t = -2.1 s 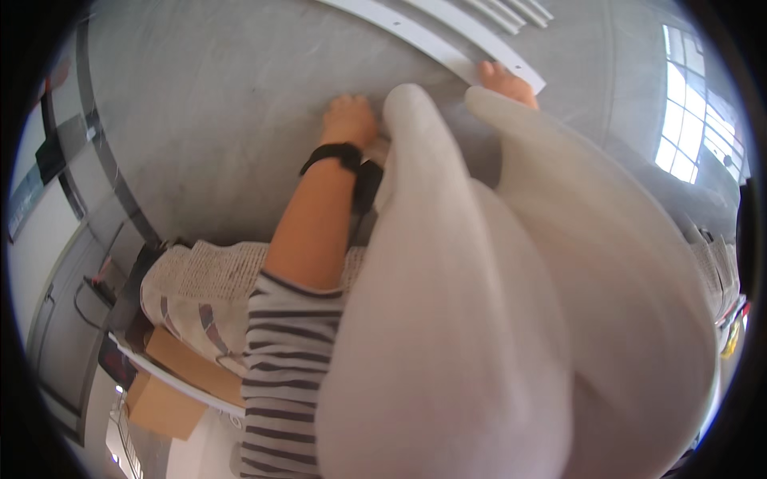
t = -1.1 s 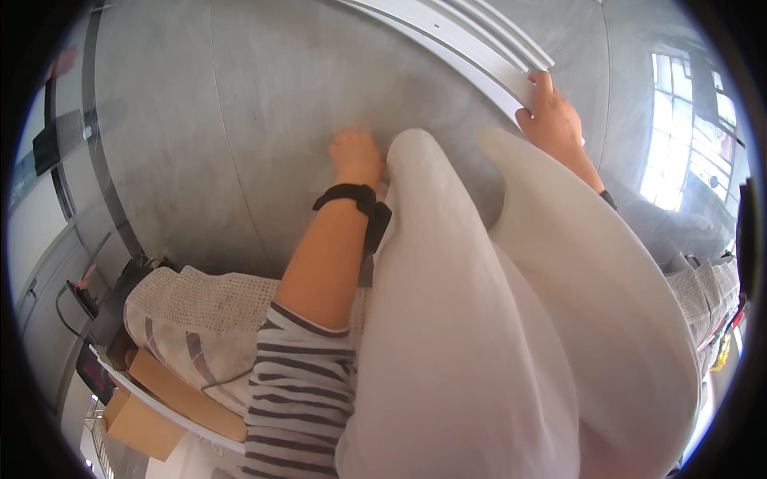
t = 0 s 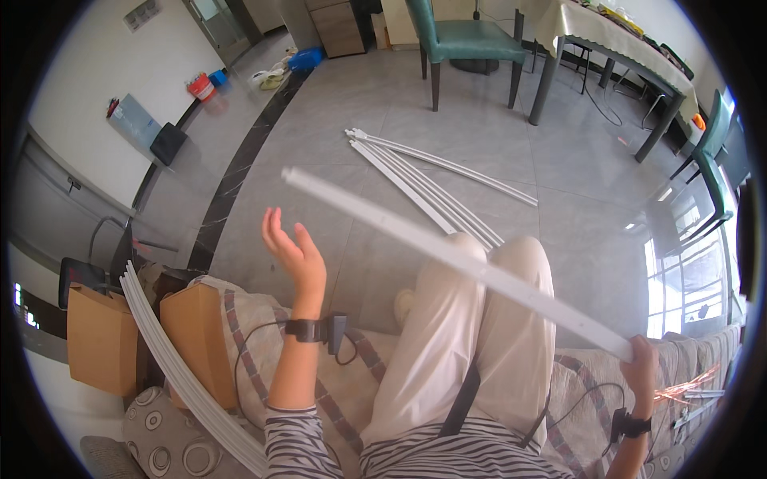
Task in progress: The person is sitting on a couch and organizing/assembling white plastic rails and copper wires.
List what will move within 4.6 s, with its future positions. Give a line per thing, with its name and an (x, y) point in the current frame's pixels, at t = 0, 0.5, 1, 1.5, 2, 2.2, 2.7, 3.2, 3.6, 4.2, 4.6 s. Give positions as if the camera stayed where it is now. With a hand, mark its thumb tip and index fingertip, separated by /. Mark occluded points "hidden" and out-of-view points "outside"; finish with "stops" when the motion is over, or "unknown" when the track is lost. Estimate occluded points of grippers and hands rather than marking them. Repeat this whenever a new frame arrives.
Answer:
white plastic rail: (461, 261) (457, 324) (478, 334) stops
small white plastic end connector: (289, 175) (246, 289) (235, 276) stops
left hand: (303, 220)/(282, 208) (476, 236)/(480, 216) (507, 237)/(514, 233) (506, 242)/(512, 241) (503, 241)/(511, 239) (505, 238)/(512, 235) (500, 231)/(504, 227) stops
right hand: (630, 353)/(634, 344) (624, 348)/(628, 328) (462, 363)/(489, 312) (448, 356)/(469, 316) (466, 349)/(480, 306) (470, 343)/(477, 297) (468, 324)/(474, 283) (450, 315)/(474, 277) (452, 308)/(477, 281) (448, 308)/(478, 284) (451, 308)/(472, 277)

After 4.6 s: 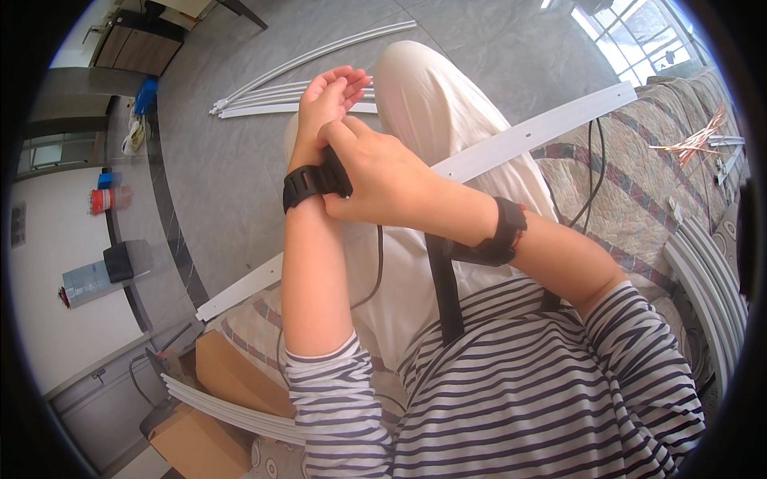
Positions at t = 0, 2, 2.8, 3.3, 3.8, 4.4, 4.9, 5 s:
white plastic rail: (425, 178) (425, 178) (425, 178) (425, 178) (379, 218) (367, 208) (373, 206) (377, 203)
small white plastic end connector: (200, 316) (200, 316) (200, 316) (200, 316) (197, 317) (203, 311) (213, 303) (235, 291)
left hand: (339, 74)/(350, 66) (347, 79)/(357, 70) (220, 207)/(227, 202) (242, 237)/(245, 232) (245, 291)/(219, 306) (222, 292)/(225, 288) (210, 297)/(217, 289) (210, 301)/(218, 292)
right hand: (336, 194)/(331, 145) (356, 243)/(351, 184) (292, 349)/(269, 315) (327, 337)/(295, 296) (488, 176)/(473, 140) (490, 155)/(475, 126) (511, 105)/(527, 111) (514, 96)/(530, 103)

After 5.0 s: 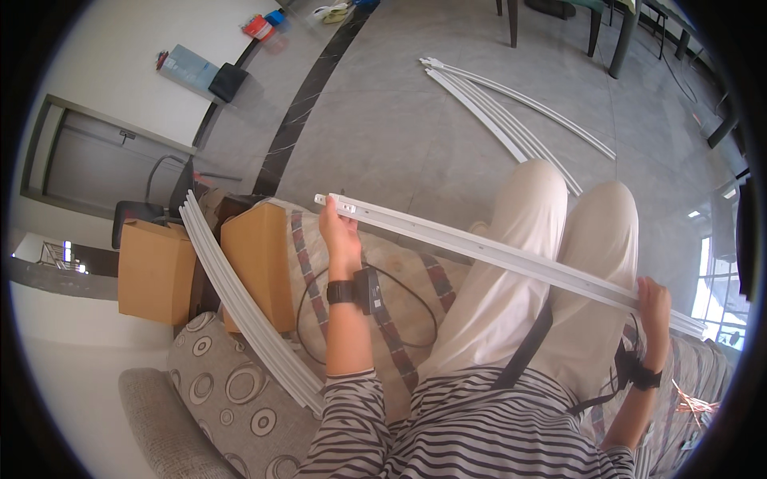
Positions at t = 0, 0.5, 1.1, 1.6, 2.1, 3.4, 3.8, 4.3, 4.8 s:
white plastic rail: (513, 257) (531, 273) (534, 259) (532, 278) (597, 300) (565, 287) (580, 289) (589, 285) (582, 296)
small white plastic end connector: (327, 201) (260, 233) (221, 325) hidden hidden hidden hidden hidden hidden
left hand: (326, 194)/(334, 193) (248, 226)/(258, 222) (230, 320)/(223, 317) (293, 287)/(275, 265) (486, 275)/(504, 247) (492, 281)/(493, 250) (473, 277)/(484, 246) stops
right hand: (641, 278)/(643, 290) (654, 279)/(653, 293) (655, 283)/(652, 298) (639, 288)/(640, 295) (673, 324)/(682, 325) (705, 356)/(705, 352) (694, 334)/(687, 322) (696, 316)/(693, 311) (712, 360)/(711, 358)

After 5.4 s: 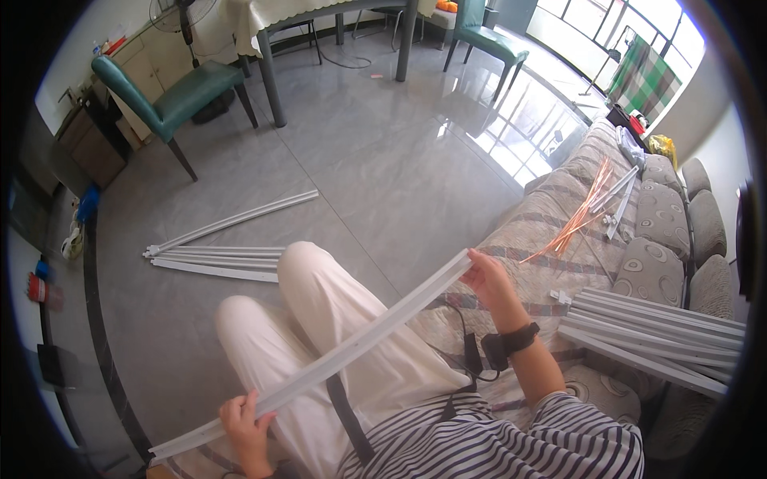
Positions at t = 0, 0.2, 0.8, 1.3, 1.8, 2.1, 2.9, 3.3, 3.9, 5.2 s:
white plastic rail: (333, 360) (334, 363) (337, 363) (338, 364) (349, 369) (343, 367) (338, 359) (335, 366) stops
thin copper wire: hidden hidden hidden (487, 257) (537, 255) (547, 248) (553, 248) hidden hidden hidden
right hand: (476, 250)/(468, 252) (488, 249)/(482, 252) (495, 249)/(485, 250) (503, 247)/(497, 247) (591, 214)/(588, 215) (614, 218)/(611, 216) (555, 242)/(563, 226) (520, 231)/(515, 222) (493, 248)/(490, 252) (523, 231)/(517, 231)

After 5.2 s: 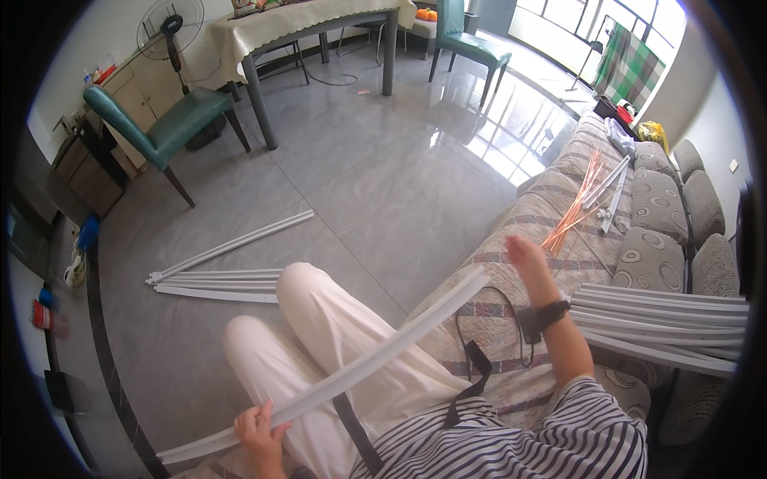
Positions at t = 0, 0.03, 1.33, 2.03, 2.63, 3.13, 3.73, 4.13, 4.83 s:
white plastic rail: (342, 381) (342, 381) (349, 374) (358, 383) (356, 376) (353, 371) (310, 347) (221, 382) hidden
thin copper wire: (499, 260) (505, 255) (499, 261) (547, 255) (570, 270) (565, 249) hidden hidden hidden
left hand: (292, 425)/(268, 403) (293, 425)/(269, 402) (291, 424)/(262, 401) (290, 426)/(261, 403) (278, 424)/(255, 403) (278, 425)/(252, 402) (262, 421)/(238, 409) (234, 434)/(211, 432) unknown
right hand: (517, 234)/(511, 234) (526, 230)/(519, 230) (519, 239)/(514, 238) (600, 207)/(597, 206) (642, 210)/(640, 207) (564, 240)/(571, 227) (526, 238)/(522, 226) (390, 450)/(377, 449) (383, 387)/(377, 388)

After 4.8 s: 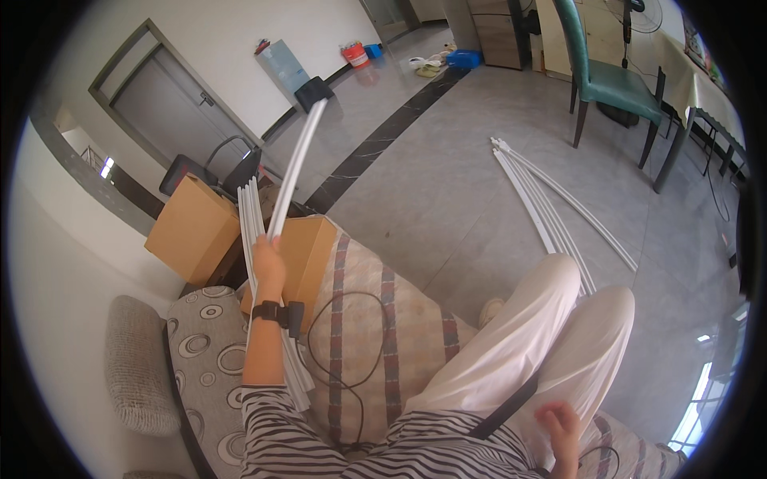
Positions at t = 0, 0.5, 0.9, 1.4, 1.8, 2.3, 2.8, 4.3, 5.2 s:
white plastic rail: (277, 228) (260, 285) (259, 282) (264, 289) (275, 291) (264, 250) stops
white plastic rail: (529, 206) (529, 206) (529, 206) (529, 206) (529, 206) (529, 206) (529, 206) (561, 212) (428, 15)
left hand: (278, 235)/(269, 235) (247, 278)/(242, 280) (248, 277)/(243, 276) (260, 274)/(251, 268) (282, 284)/(273, 270) (461, 241)/(467, 232) (528, 273)/(531, 269) (535, 190)/(538, 180) outside
right hand: (549, 411)/(547, 406) (551, 410)/(548, 406) (551, 410)/(549, 406) (548, 408)/(544, 405) (553, 408)/(549, 405) (585, 413)/(581, 410) (600, 323)/(602, 320) (641, 394)/(648, 381) (623, 374)/(631, 366)

